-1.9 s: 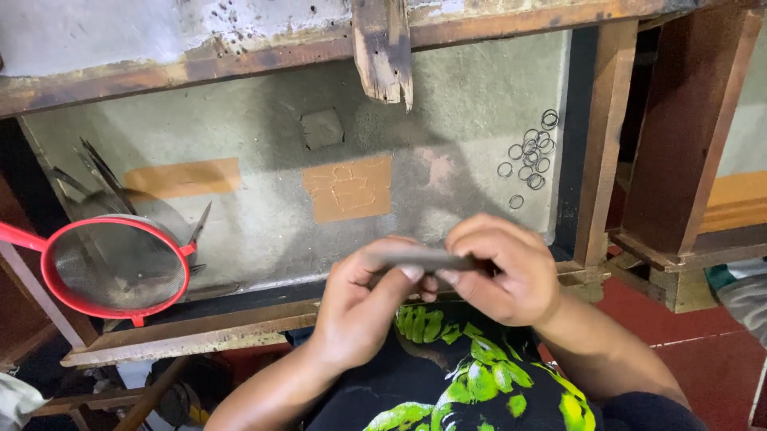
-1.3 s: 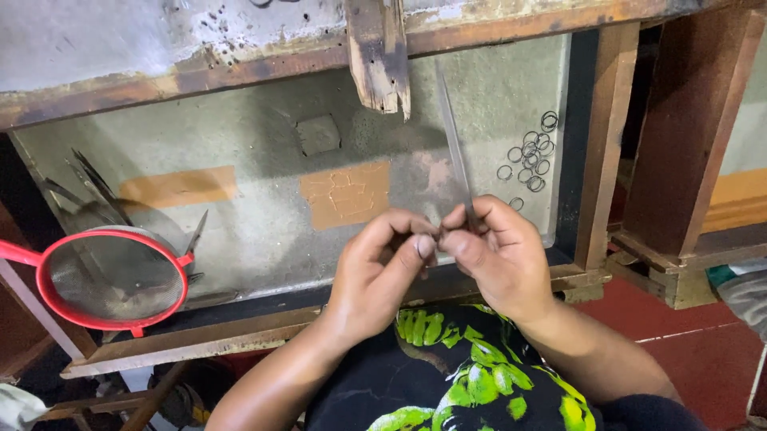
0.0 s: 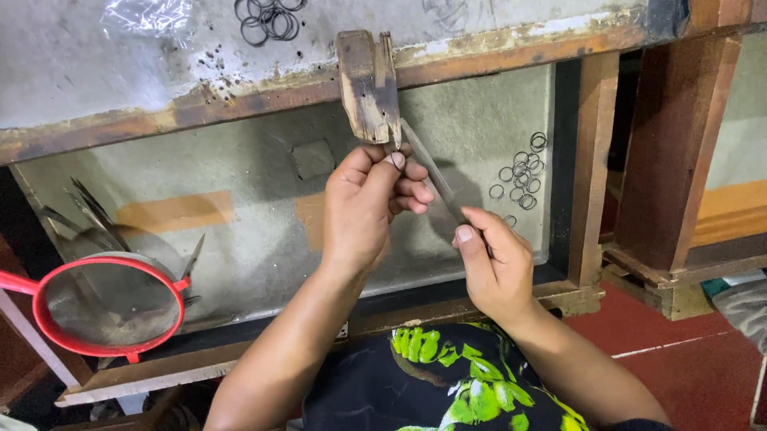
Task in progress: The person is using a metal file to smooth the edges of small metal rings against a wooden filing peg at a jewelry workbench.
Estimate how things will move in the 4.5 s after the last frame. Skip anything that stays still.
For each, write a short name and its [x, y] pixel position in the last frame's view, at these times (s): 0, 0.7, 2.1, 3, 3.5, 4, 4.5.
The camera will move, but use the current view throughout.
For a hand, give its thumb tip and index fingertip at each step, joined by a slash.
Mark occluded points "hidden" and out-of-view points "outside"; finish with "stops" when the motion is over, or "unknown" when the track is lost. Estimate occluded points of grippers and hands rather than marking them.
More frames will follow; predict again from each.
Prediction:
flat metal file: [431, 176] [416, 157] [397, 135] [393, 129] [390, 116] [380, 105] [375, 109]
left hand: [398, 157]/[407, 154] [391, 154]/[407, 171] [389, 152]/[402, 176] [387, 151]/[401, 175] [387, 151]/[399, 176] [388, 154]/[392, 176] [388, 154]/[397, 171]
right hand: [467, 226]/[456, 211] [452, 209]/[443, 179] [439, 191]/[427, 163] [447, 196]/[429, 165] [437, 177]/[421, 145] [422, 161]/[414, 133] [419, 162]/[411, 135]

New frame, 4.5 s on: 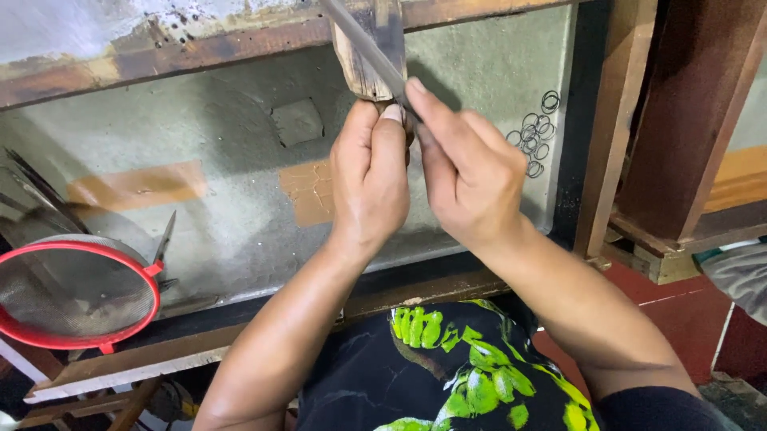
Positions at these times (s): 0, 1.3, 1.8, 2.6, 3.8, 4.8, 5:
flat metal file: [374, 56] [419, 87] [419, 118] [392, 62] [409, 94] [414, 91] [422, 124]
right hand: [427, 124]/[419, 89] [459, 161]/[447, 115] [458, 180]/[442, 142] [430, 127]/[415, 83] [452, 163]/[433, 120] [446, 152]/[430, 110] [450, 183]/[440, 147]

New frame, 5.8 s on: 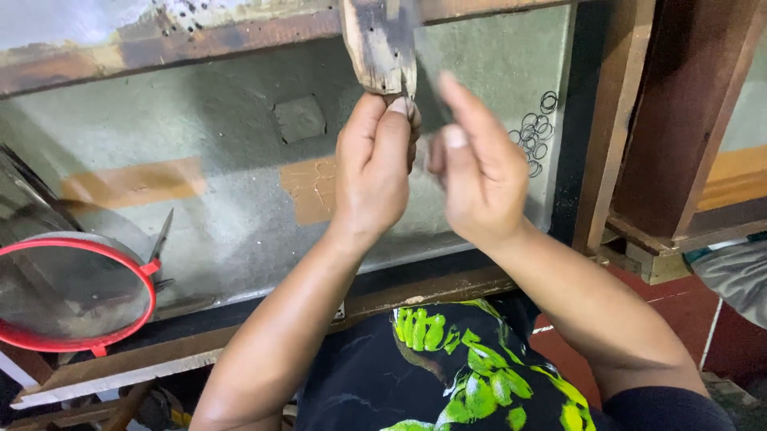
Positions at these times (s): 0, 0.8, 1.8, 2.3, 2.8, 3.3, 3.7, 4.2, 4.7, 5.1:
flat metal file: [431, 74] [440, 125] [422, 96] [415, 85] [485, 93] [516, 153] [495, 165] [513, 124] [443, 75] [446, 46]
small dark metal ring: [406, 104] [400, 109] [405, 106] [405, 106] [408, 108] [456, 237] [460, 237] [465, 237] [443, 174] [433, 137]
left hand: [401, 108]/[407, 130] [408, 105]/[414, 129] [409, 104]/[409, 129] [407, 104]/[407, 130] [409, 108]/[415, 134] [451, 231]/[472, 222] [461, 260]/[481, 255] [460, 241]/[465, 226] [452, 187]/[446, 182] [433, 146]/[428, 145]
right hand: [451, 135]/[449, 86] [482, 167]/[463, 138] [460, 149]/[443, 117] [455, 142]/[437, 109] [503, 158]/[502, 108] [479, 242]/[477, 227] [479, 251]/[464, 247] [497, 232]/[474, 216] [455, 157]/[440, 153] [452, 136]/[435, 130]

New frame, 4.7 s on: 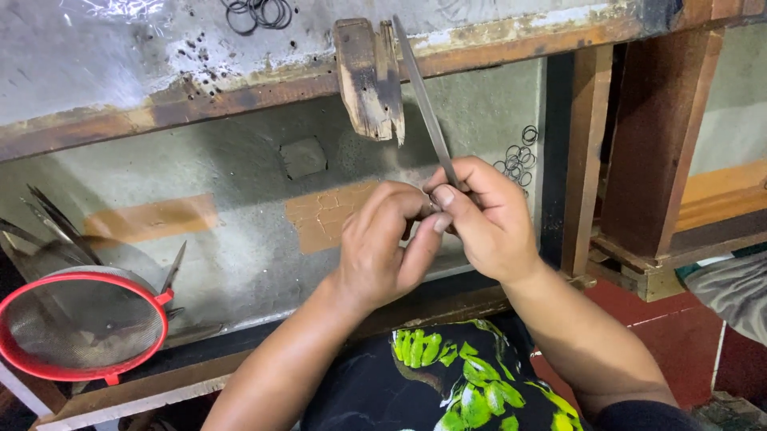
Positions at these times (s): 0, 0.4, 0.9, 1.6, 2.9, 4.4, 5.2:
flat metal file: [428, 116] [429, 91] [417, 85] [421, 158] [432, 176] [420, 150] [429, 171]
small dark metal ring: [431, 202] [421, 169] [408, 147] [400, 143] stops
left hand: [439, 214]/[433, 210] [420, 179]/[416, 177] [407, 157]/[393, 154] [405, 152]/[398, 153] [402, 149]/[399, 144] stops
right hand: [442, 186]/[428, 183] [438, 167]/[423, 162] [437, 159]/[413, 157] [445, 209]/[438, 172] [453, 224]/[449, 189] [442, 206]/[436, 170] [447, 224]/[444, 189]

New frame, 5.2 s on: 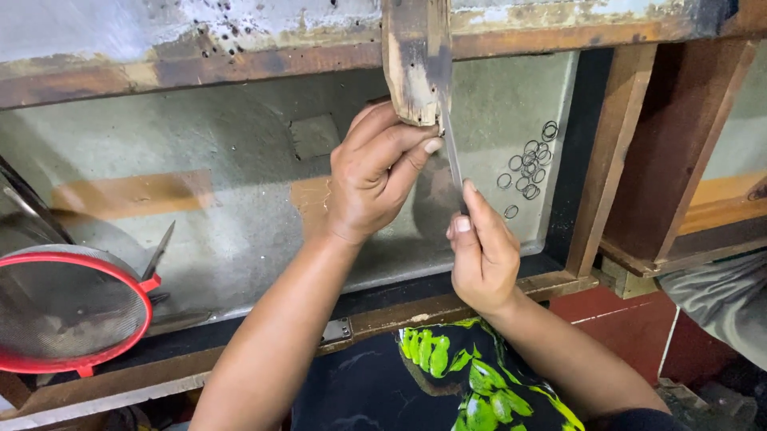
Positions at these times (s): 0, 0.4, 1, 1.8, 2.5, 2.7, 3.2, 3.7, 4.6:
flat metal file: [454, 165] [434, 80] [448, 138] [443, 122] [450, 146] [447, 135] [450, 144] [452, 154] [480, 158]
right hand: [467, 222]/[469, 185] [454, 163]/[455, 116] [462, 197]/[461, 157] [454, 188]/[461, 147] [457, 210]/[464, 175] [458, 204]/[465, 164] [466, 208]/[469, 170] [461, 213]/[468, 176] [487, 217]/[498, 187]

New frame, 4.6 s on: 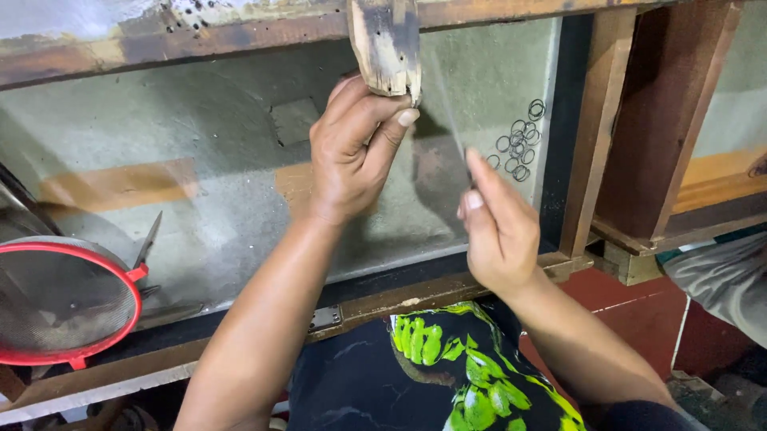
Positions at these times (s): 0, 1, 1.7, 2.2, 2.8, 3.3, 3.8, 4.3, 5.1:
flat metal file: [457, 134] [516, 141] [542, 169] [520, 150] [418, 93] [417, 97] [431, 114] [429, 124] [422, 108]
small dark metal ring: [413, 104] [473, 171] [474, 212] [483, 205] [414, 120] [408, 122] [403, 117] [405, 112] [398, 107]
left hand: [412, 115]/[410, 108] [461, 177]/[470, 168] [458, 212]/[473, 203] [470, 217]/[477, 209] [410, 134]/[401, 123] [413, 127]/[387, 115] [409, 123]/[385, 113] [410, 118]/[388, 109] [404, 113]/[385, 102]
right hand: [469, 195]/[474, 162] [494, 183]/[494, 152] [486, 214]/[485, 207] [491, 198]/[485, 185] [442, 143]/[434, 102] [436, 149]/[424, 109] [454, 168]/[447, 126] [455, 175]/[447, 137] [453, 160]/[441, 123]

